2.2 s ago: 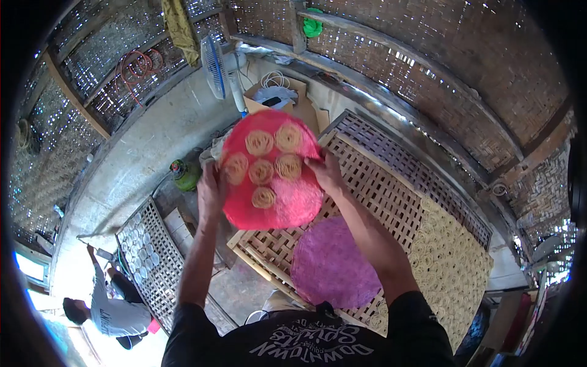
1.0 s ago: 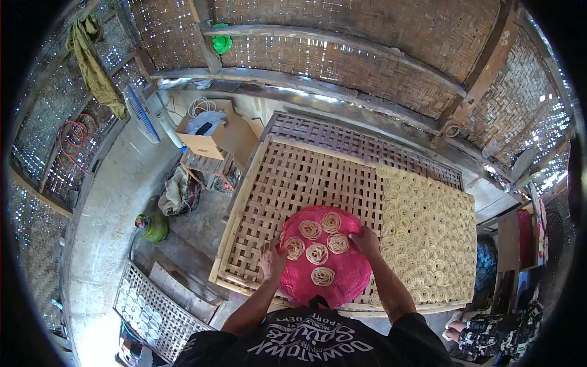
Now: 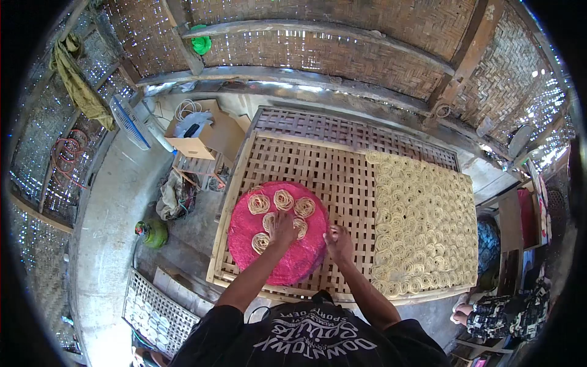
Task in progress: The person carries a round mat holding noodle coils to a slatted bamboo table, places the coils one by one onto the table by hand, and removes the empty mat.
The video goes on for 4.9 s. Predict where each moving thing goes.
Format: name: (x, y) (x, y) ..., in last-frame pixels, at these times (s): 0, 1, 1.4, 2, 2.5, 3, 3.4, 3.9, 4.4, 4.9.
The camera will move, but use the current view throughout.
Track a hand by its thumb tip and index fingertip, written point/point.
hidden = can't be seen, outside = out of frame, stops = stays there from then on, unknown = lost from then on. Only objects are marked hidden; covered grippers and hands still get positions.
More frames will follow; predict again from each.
yellow noodle coil: (298, 228) (338, 237) (363, 198) (372, 168) stops
yellow noodle coil: (305, 207) (305, 207) (305, 207) (306, 204) (304, 188) (348, 167) (359, 155) stops
yellow noodle coil: (283, 199) (283, 199) (283, 199) (283, 199) (283, 200) (283, 200) (283, 200) (321, 182) (354, 165) (357, 165)
left hand: (297, 229)/(288, 211) (337, 249)/(339, 240) (311, 218)/(310, 205) (307, 216)/(305, 208) (305, 175)/(302, 172) (302, 187)/(294, 177) (282, 203)/(275, 192) (313, 183)/(309, 173) (273, 200)/(265, 190) (266, 201)/(257, 198)
right hand: (324, 235)/(334, 226) (336, 227)/(331, 230) (364, 195)/(363, 190) (374, 165)/(373, 160) (332, 181)/(332, 172) (345, 165)/(345, 164) (364, 152)/(362, 148) (333, 173)/(332, 182) (356, 165)/(356, 164) (363, 162)/(367, 154)

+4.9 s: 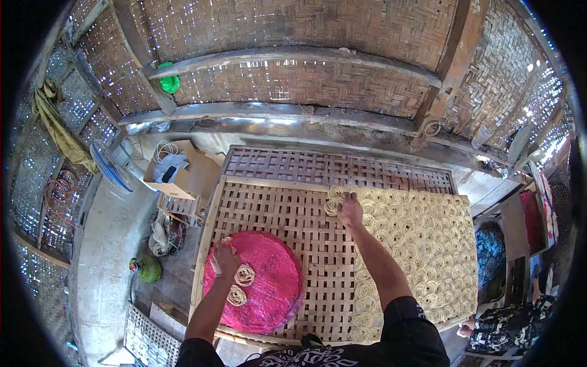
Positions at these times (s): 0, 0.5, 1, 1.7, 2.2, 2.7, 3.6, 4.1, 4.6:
yellow noodle coil: (218, 260) (226, 243) (211, 214) (336, 230) (346, 222) (355, 237) stops
yellow noodle coil: (244, 274) (244, 274) (244, 274) (244, 274) (246, 268) (243, 275) (333, 222) stops
left hand: (236, 254)/(227, 250) (219, 229)/(219, 229) (206, 207)/(205, 203) (294, 248)/(287, 233) (248, 269)/(248, 256) (252, 275)/(245, 266) (324, 223)/(324, 223) (301, 236)/(300, 231) (237, 298)/(231, 290)
right hand: (339, 203)/(344, 194) (295, 238)/(294, 234) (286, 235)/(287, 224) (335, 227)/(335, 224) (352, 217)/(353, 213) (294, 262)/(295, 253) (339, 219)/(340, 215) (337, 224)/(341, 215) (253, 298)/(252, 291)

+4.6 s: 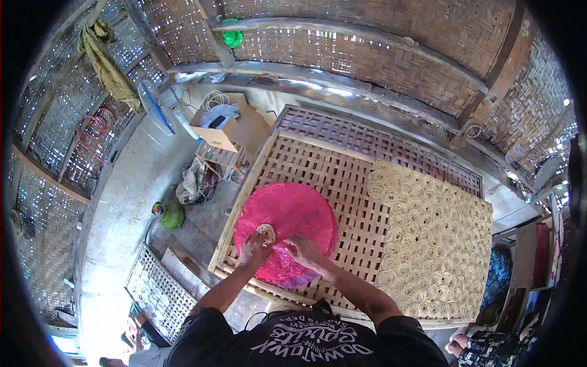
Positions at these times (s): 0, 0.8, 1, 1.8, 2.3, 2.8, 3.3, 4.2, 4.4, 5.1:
round pink mesh mat: (285, 231) (285, 231) (285, 231) (285, 231) (285, 231) (284, 231) (271, 226) (302, 237) (328, 241) (363, 239)
round pink mat with ten noodle coils: hidden hidden hidden hidden hidden hidden (230, 243) (230, 243) (230, 243) (260, 250)
yellow noodle coil: (265, 234) (254, 222) (285, 226) (386, 211) stops
left hand: (269, 247)/(265, 238) (255, 217)/(252, 217) (279, 211)/(281, 213) (377, 207)/(377, 208) (362, 212)/(364, 208) (305, 250)/(304, 239) (300, 256)/(299, 234) (289, 268)/(278, 238) (258, 239)/(243, 224) (300, 278)/(303, 261)
right hand: (287, 248)/(287, 241) (285, 247)/(287, 236) (288, 235)/(292, 222) (393, 211)/(396, 208) (388, 214)/(392, 210) (326, 229)/(333, 226) (298, 234)/(307, 228) (336, 250)/(336, 244) (359, 257)/(359, 252) (378, 272)/(378, 266)

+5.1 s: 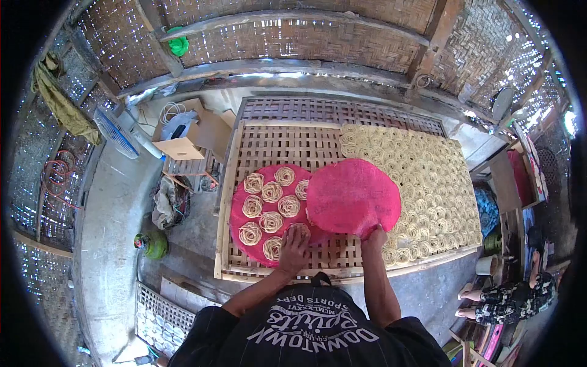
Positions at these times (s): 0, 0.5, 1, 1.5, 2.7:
round pink mesh mat: (353, 197) (357, 220) hidden hidden hidden
round pink mat with ten noodle coils: (277, 215) (264, 207) (286, 219) (297, 214) (267, 205)
left hand: (310, 250)/(307, 232) (269, 219)/(269, 214) (314, 232)/(317, 218) (337, 236)/(338, 222) (248, 186)/(247, 181)
right hand: (379, 222)/(376, 217) (389, 237)/(388, 230) (327, 222)/(323, 220) (345, 215)/(343, 220) (302, 247)/(305, 249)

